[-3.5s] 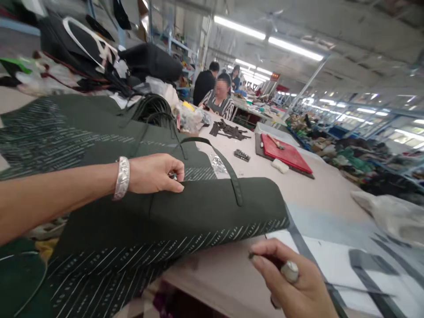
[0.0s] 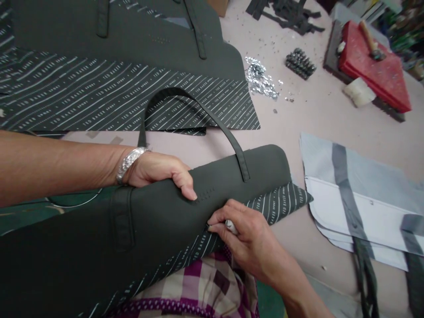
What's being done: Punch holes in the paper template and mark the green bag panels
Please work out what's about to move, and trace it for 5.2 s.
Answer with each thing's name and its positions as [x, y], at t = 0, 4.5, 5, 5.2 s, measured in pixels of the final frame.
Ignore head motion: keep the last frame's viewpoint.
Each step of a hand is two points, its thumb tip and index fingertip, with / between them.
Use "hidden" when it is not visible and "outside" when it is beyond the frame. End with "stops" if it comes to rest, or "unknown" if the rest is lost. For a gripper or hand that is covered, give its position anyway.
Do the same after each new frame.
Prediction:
green bag panel with handle and white backing: [172, 231] [173, 150] stops
white-handled metal hand tool: [231, 227] [210, 150] [209, 142] [208, 140]
left hand: [192, 199]/[194, 213] [183, 174]/[195, 166] stops
right hand: [216, 225]/[213, 229] [204, 151]/[203, 150] [205, 155]/[203, 157] [206, 155]/[204, 158]

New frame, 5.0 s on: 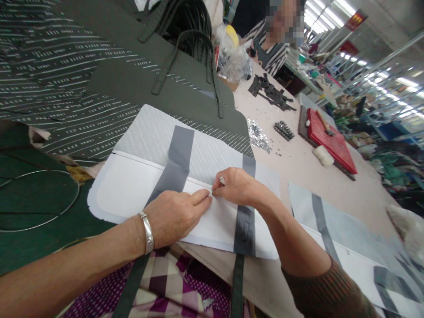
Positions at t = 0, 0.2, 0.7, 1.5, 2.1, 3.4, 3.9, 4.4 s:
green bag panel with handle and white backing: [192, 187] [193, 187] [192, 183] [190, 178] stops
white-handled metal hand tool: [223, 182] [222, 180] [241, 197] [237, 198] [255, 190] [239, 193] stops
right hand: [219, 193]/[216, 194] [220, 193]/[217, 195] [219, 193]/[215, 194] [218, 191]/[216, 194] [269, 159]/[266, 160] [265, 177]/[265, 175] [269, 169]/[266, 168] [276, 169]/[272, 168]

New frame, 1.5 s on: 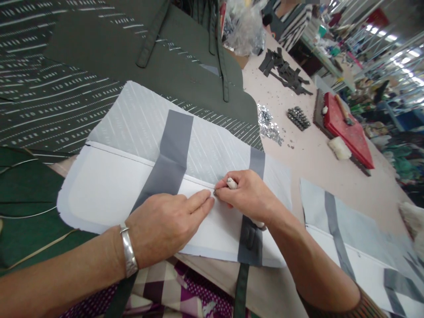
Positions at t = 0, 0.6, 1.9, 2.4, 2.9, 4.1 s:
green bag panel with handle and white backing: [185, 179] [187, 179] [186, 179] [185, 179] [185, 180] [174, 185]
white-handled metal hand tool: [244, 201] [270, 198] [244, 193] [242, 193] [246, 197] [203, 176]
left hand: [197, 215]/[212, 204] [196, 214]/[214, 200] [199, 212]/[215, 200] [200, 214]/[215, 201] [201, 213]/[215, 201] [197, 215]/[200, 214]
right hand: [221, 192]/[218, 195] [293, 158]/[287, 159] [277, 175]/[279, 174] [289, 170]/[285, 168] [302, 172]/[296, 171] [177, 156]/[167, 163]

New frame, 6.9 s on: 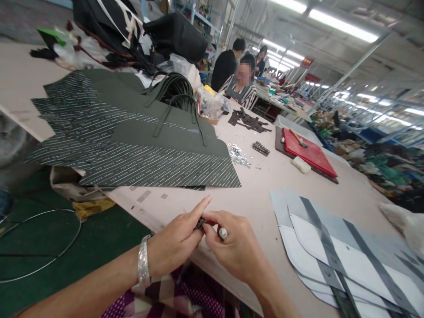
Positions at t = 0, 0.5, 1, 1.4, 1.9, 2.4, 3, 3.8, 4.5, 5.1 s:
green bag panel with handle and white backing: [167, 148] [167, 148] [167, 148] [167, 148] [167, 148] [167, 148] [167, 148] [169, 151] [169, 151] [212, 205]
white-handled metal hand tool: [223, 233] [218, 214] [219, 201] [220, 192] [222, 189] [222, 192] [228, 190] [234, 184] [248, 195] [363, 280]
bunch of small metal snaps: [201, 223] [203, 206] [206, 194] [208, 186] [210, 185] [210, 186] [211, 187] hidden hidden [221, 146]
small metal snap: hidden hidden hidden hidden hidden hidden hidden [220, 176] [257, 201] [315, 241]
left hand: [199, 226]/[209, 195] [203, 209]/[210, 182] [209, 197]/[214, 170] [207, 187]/[212, 166] [210, 186]/[213, 168] [208, 187]/[214, 169] [210, 190]/[217, 169] [188, 151]/[192, 140] [184, 125]/[174, 122] [238, 168]/[223, 161]
right hand: [210, 227]/[198, 221] [209, 208]/[200, 202] unknown

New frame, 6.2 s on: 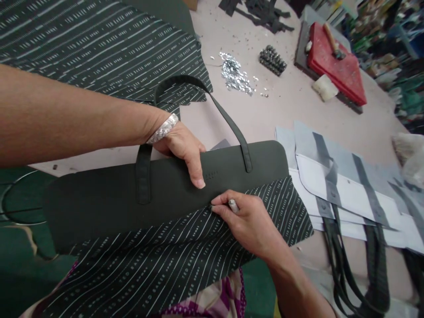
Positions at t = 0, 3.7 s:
green bag panel with handle and white backing: [179, 221] [116, 134]
white-handled metal hand tool: [234, 206] [267, 119]
right hand: [216, 207]/[213, 209] [241, 94]/[239, 97]

